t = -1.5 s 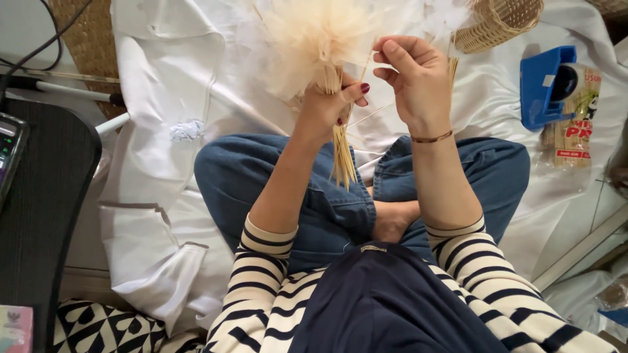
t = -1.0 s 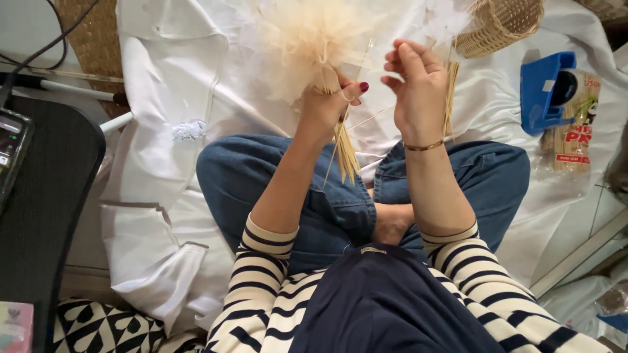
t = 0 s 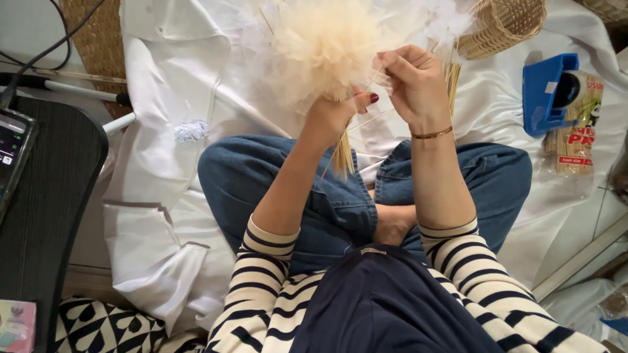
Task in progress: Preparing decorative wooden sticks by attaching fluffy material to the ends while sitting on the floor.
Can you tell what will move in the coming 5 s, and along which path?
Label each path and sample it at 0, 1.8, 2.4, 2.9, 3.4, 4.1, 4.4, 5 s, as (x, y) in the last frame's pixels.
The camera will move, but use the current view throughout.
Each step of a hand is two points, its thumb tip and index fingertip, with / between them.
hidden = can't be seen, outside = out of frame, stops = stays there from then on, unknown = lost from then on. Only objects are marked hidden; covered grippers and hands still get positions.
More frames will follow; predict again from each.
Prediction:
bunch of skewers with peach tulle tips: (334, 86) (344, 85) (318, 84) (299, 77) (307, 75) (264, 74) (265, 72) (283, 71)
bare wooden skewer: hidden hidden hidden hidden hidden (333, 107) (343, 100) (347, 72)
left hand: (375, 97)/(366, 105) (379, 105)/(369, 101) (332, 95)/(330, 107) (316, 69)/(319, 91) (339, 73)/(330, 90) (278, 50)/(274, 75) (278, 50)/(274, 75) (302, 50)/(301, 58)
right hand: (385, 55)/(386, 61) (366, 74)/(365, 83) (349, 71)/(350, 53) (324, 144)/(340, 150) (316, 142)/(339, 153) (331, 96)/(332, 100) (343, 106)/(344, 110) (352, 113)/(353, 120)

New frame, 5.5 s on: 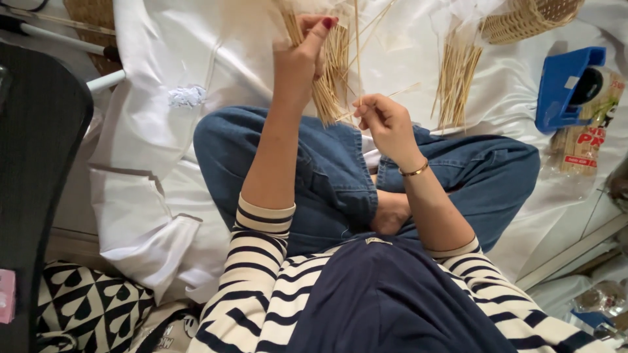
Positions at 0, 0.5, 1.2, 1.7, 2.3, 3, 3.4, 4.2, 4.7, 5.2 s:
bunch of skewers with peach tulle tips: (296, 41) (284, 43) (285, 45) (285, 45) (285, 42) (278, 35) (280, 31) (275, 31) (350, 27) (208, 20)
bare wooden skewer: (357, 54) (429, 70) hidden hidden (397, 46) stops
bare wooden skewer: (385, 99) (385, 99) (422, 66) (421, 76) (408, 63) stops
skewer with white tulle tip: hidden hidden hidden hidden hidden (361, 37) (408, 25) (435, 27) hidden hidden
left hand: (326, 22)/(330, 26) (302, 19)/(304, 32) (303, 22)/(302, 36) (303, 22)/(311, 30) (305, 22)/(313, 27) (302, 20)/(310, 25) (303, 20)/(312, 24) (299, 17)/(306, 21) (375, 21)/(382, 19) (226, 15)/outside
right hand: (367, 104)/(357, 107) (399, 112)/(407, 94) (425, 55)/(417, 68) (405, 90)/(398, 100) (363, 23)/(363, 28) (353, 59)/(356, 69) (394, 62)/(392, 64) (421, 32)/(423, 16) (454, 16)/(446, 17) (340, 14)/(345, 9)

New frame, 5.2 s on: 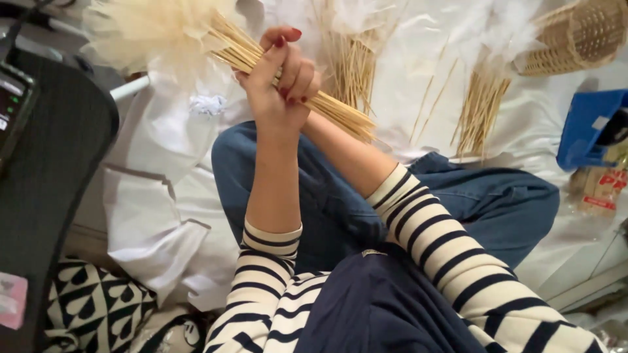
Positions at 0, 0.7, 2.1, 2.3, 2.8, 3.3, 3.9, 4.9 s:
bunch of skewers with peach tulle tips: (240, 54) (279, 53) (285, 52) (262, 47) (267, 45) stops
skewer with peach tulle tip: hidden hidden hidden hidden hidden hidden (341, 69) (350, 48)
left hand: (259, 49)/(295, 34) (311, 37)/(324, 40) (316, 35)/(325, 37) (294, 27)/(306, 29) (300, 28)/(311, 32) (300, 29)/(310, 31) (293, 29)/(302, 32) (299, 27)/(309, 29)
right hand: (370, 39)/(376, 35) (395, 45)/(395, 43) (355, 75)/(362, 81) (364, 79)/(363, 80) (368, 58)/(370, 64) (385, 89)/(396, 75) (340, 96)/(342, 93) (345, 77)/(342, 76)

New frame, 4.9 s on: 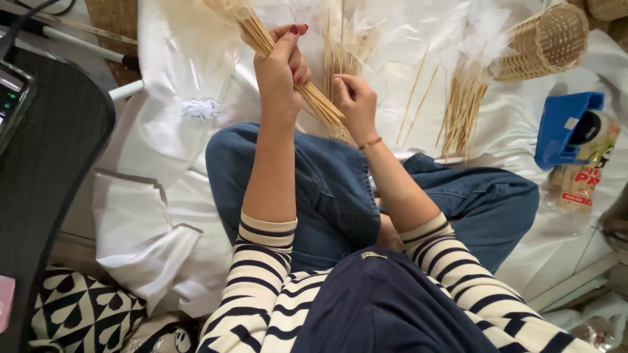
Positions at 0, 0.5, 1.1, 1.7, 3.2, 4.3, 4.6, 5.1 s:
bunch of skewers with peach tulle tips: (263, 44) (306, 42) (322, 52) (326, 51) (331, 56) (332, 57) (332, 58) (346, 65)
skewer with peach tulle tip: (341, 54) (348, 65) (353, 101) (350, 106) (355, 108) (356, 107) (351, 112) (358, 124)
left hand: (293, 29)/(303, 31) (343, 36)/(347, 36) (359, 51)/(365, 54) (363, 53)/(367, 58) (368, 59)/(370, 60) (366, 60)/(373, 58) (369, 69)/(376, 69) (383, 78)/(397, 80)
right hand: (337, 81)/(334, 80) (350, 114)/(343, 113) (372, 33)/(368, 37) (380, 33)/(375, 43) (383, 42)/(376, 44) (384, 39)/(382, 44) (382, 48)/(373, 47) (387, 56)/(376, 59)

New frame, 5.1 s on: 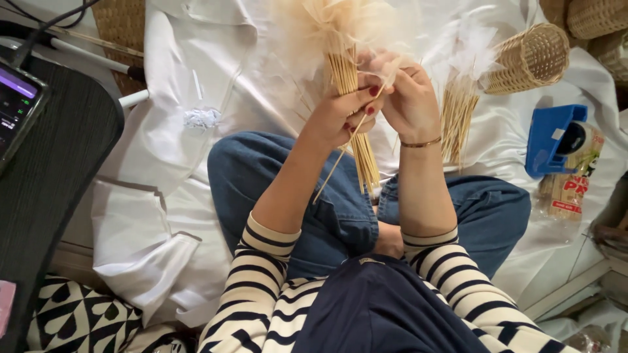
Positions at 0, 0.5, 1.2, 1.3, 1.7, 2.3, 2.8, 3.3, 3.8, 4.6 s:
bunch of skewers with peach tulle tips: (343, 76) (342, 75) (350, 76) (352, 79) (357, 81) (338, 71) (336, 73) (323, 72) (348, 74) (346, 75)
skewer with peach tulle tip: (355, 132) (356, 132) (357, 132) (361, 132) (365, 133) (374, 93) (360, 65) hidden hidden hidden
left hand: (378, 89)/(391, 91) (377, 83)/(388, 91) (383, 93)/(389, 96) (385, 94)/(391, 99) (389, 97)/(391, 104) (372, 73)/(374, 69) (340, 56)/(363, 84) (310, 53)/(349, 85) (325, 53)/(360, 95) (341, 50)/(368, 97)
right hand: (382, 69)/(371, 71) (389, 66)/(395, 74) (396, 75)/(394, 80) (397, 75)/(404, 86) (441, 41)/(426, 35) (383, 111)/(380, 107) (369, 93)/(365, 83) (372, 122)/(364, 118) (373, 68)/(367, 72) (400, 88)/(400, 94)

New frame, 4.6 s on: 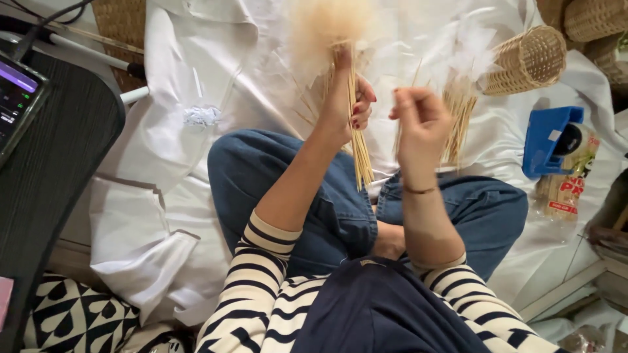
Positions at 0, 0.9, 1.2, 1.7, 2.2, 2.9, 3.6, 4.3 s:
bunch of skewers with peach tulle tips: (348, 76) (309, 75) (336, 83) (290, 74) (279, 75) (321, 70) (332, 63) (352, 75)
skewer with white tulle tip: hidden hidden hidden hidden (349, 95) (378, 79) (363, 102) (374, 116)
left hand: (344, 52)/(370, 99) (339, 70)/(338, 85) (356, 62)/(356, 102) (304, 47)/(302, 84) (290, 46)/(293, 82) (352, 66)/(354, 68) (370, 77)/(372, 76) (383, 96)/(386, 96)
right hand: (402, 90)/(402, 95) (342, 120)/(363, 93) (335, 129)/(348, 136) (378, 92)/(369, 92) (345, 111)/(347, 117) (370, 119)/(361, 119) (350, 133)/(341, 149) (437, 25)/(431, 25)

